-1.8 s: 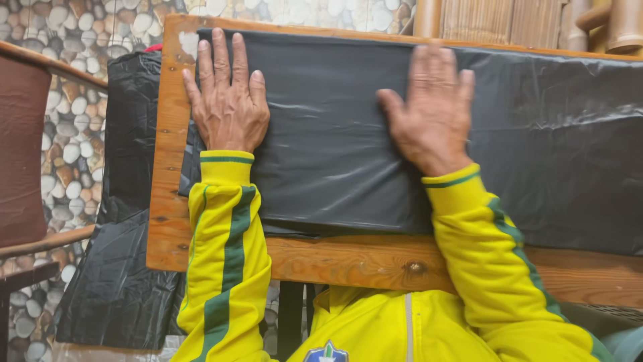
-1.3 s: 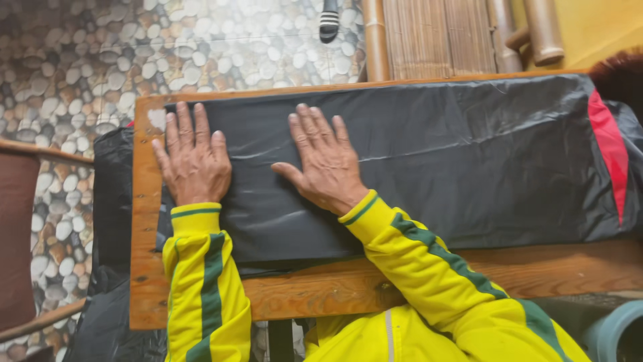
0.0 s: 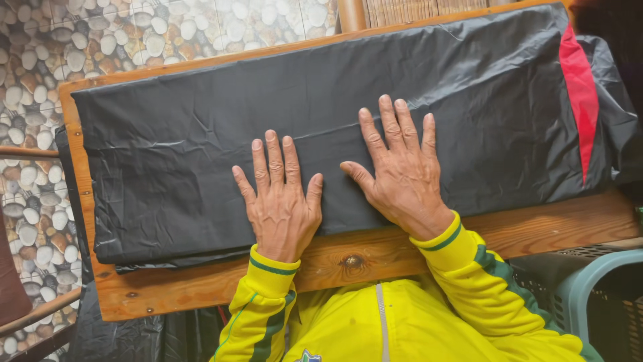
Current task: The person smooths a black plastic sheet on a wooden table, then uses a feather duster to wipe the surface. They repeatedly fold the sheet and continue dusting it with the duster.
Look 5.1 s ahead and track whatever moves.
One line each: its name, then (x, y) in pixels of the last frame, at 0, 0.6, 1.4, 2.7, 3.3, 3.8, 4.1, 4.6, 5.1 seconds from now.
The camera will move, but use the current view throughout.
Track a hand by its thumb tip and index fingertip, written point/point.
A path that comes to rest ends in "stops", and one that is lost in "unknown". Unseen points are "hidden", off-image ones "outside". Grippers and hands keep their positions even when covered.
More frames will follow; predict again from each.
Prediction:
black plastic sheet with red stripe: (342, 141) (354, 134) (338, 140) (352, 144) stops
feather duster with green handle: (615, 30) (615, 30) (615, 30) (615, 30) outside outside (632, 110) (440, 105) (330, 124)
left hand: (319, 174)/(287, 137) (302, 177)/(269, 143) (296, 134)/(282, 94) (477, 135)/(487, 80) (599, 172)/outside (604, 154)/(636, 98) (383, 116)/(364, 65) (322, 116)/(301, 78) (332, 126)/(313, 99)
right hand: (344, 162)/(366, 109) (317, 176)/(338, 123) (306, 153)/(298, 108) (523, 123)/(552, 79) outside outside (508, 180)/(521, 129) (465, 161)/(452, 116) (376, 179)/(348, 140)

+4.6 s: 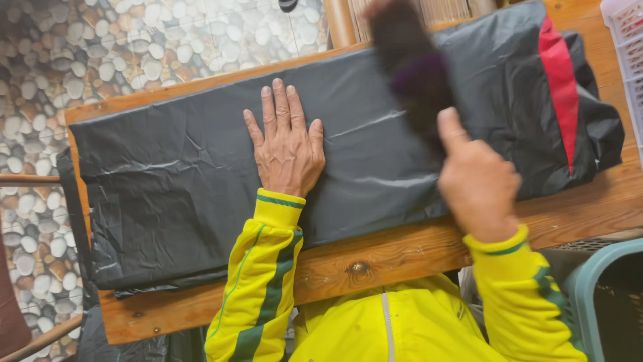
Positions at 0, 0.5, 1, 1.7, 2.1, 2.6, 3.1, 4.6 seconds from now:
feather duster with green handle: (424, 101) (315, 124) (504, 63) (618, 56) (550, 82) (468, 69) (227, 167) (101, 250)
left hand: (316, 123)/(294, 89) (326, 132)/(307, 108) (350, 122)/(324, 81) (471, 129)/(451, 82) (467, 132)/(452, 86) (428, 163)/(432, 127) (299, 223)/(292, 201) (162, 304)/(163, 319)
right hand: (456, 159)/(440, 116) (371, 179)/(342, 143) (505, 135)/(511, 93) (579, 129)/(577, 95) (543, 162)/(530, 122) (452, 153)/(447, 116) (292, 173)/(285, 158) (179, 153)/(171, 114)

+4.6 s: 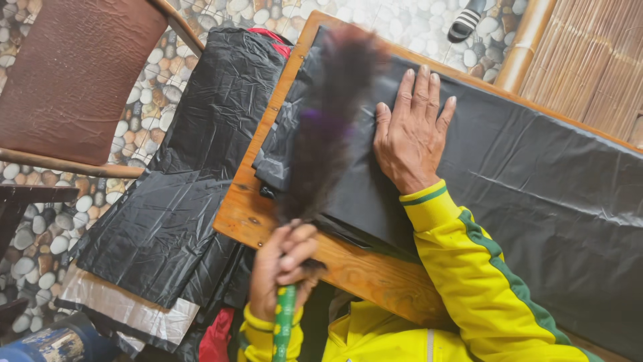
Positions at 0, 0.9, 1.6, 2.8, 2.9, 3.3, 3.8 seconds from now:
feather duster with green handle: (320, 151) (422, 179) (395, 153) (442, 172) (441, 172) (358, 154) (451, 157)
left hand: (293, 224)/(287, 238) (384, 239)/(398, 242) (363, 235)/(386, 237) (414, 252)/(408, 279) (405, 246)/(410, 280) (335, 233)/(339, 236) (401, 237)/(407, 264)
right hand: (382, 106)/(411, 72) (491, 109)/(511, 89) (490, 112)/(508, 89) (484, 121)/(508, 87) (487, 120)/(507, 87) (477, 109)/(507, 88) (475, 116)/(508, 89)

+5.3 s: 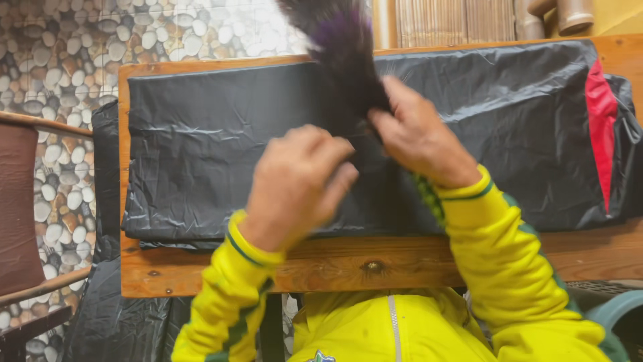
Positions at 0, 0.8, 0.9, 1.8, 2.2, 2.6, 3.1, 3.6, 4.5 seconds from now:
black plastic sheet with red stripe: (377, 151) (377, 151) (377, 151) (377, 151) (377, 151) (399, 152) (381, 145) (374, 137) (407, 205)
feather duster with green handle: (354, 65) (460, 81) (471, 78) outside outside outside stops
left hand: (348, 167)/(351, 147) (449, 134)/(460, 85) (480, 155)/(499, 115) outside (612, 221)/outside (388, 242)/(429, 192) (387, 210)/(401, 200) (368, 206)/(389, 183) (235, 276)/(250, 247)
right hand: (374, 109)/(365, 94) (455, 149)/(500, 94) (481, 174)/(516, 119) outside outside (556, 227)/(551, 198) (465, 211)/(448, 194) (443, 196)/(431, 186) (639, 271)/(635, 200)

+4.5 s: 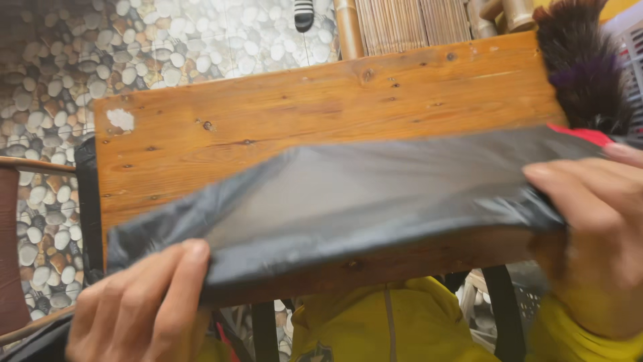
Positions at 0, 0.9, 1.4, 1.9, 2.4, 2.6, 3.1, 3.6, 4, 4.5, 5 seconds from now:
black plastic sheet with red stripe: (357, 201) (337, 189) (333, 207) (302, 185) (251, 139) (251, 137) (273, 163) (339, 165) (346, 163) (335, 164) (335, 156)
left hand: (181, 277)/(195, 248) (272, 111)/(256, 112) (261, 103)/(249, 110) (227, 55)/(218, 63) (168, 11)/(163, 23) (177, 19)/(171, 29) (182, 36)/(174, 49) (270, 87)/(258, 89) (293, 95)/(280, 98) (305, 98)/(297, 82) (360, 146)/(347, 114)
right hand: (545, 233)/(538, 173) (354, 108)/(373, 98) (348, 91)/(362, 82) (316, 51)/(329, 47) (258, 9)/(270, 7) (260, 12)/(270, 13) (268, 14)/(279, 17) (362, 64)/(373, 62) (388, 78)/(396, 76) (376, 89)/(382, 71) (356, 144)/(354, 110)

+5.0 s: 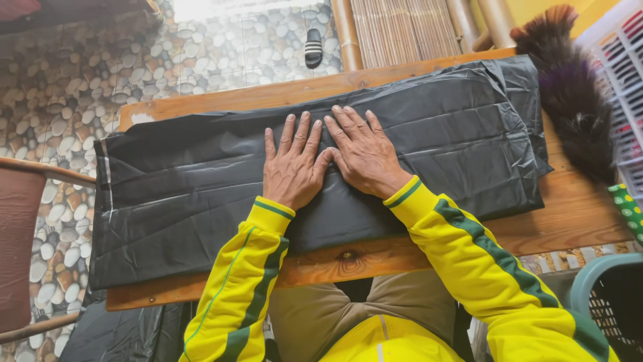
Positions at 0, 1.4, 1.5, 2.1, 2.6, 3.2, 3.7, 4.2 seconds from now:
black plastic sheet with red stripe: (321, 173) (279, 168) (282, 169) (289, 162) (284, 161) (288, 163) (286, 166) (350, 161)
left hand: (330, 150)/(320, 121) (317, 144)/(308, 114) (345, 142)/(336, 109) (348, 139)/(340, 105) (349, 143)/(341, 106) (349, 140)/(339, 104) (347, 137)/(340, 106) (363, 143)/(358, 109)
right hand: (329, 150)/(326, 117) (356, 138)/(360, 106) (353, 137)/(362, 104) (384, 120)/(407, 83) (312, 135)/(332, 95) (316, 135)/(341, 88) (378, 110)/(402, 74) (458, 100)/(486, 68)

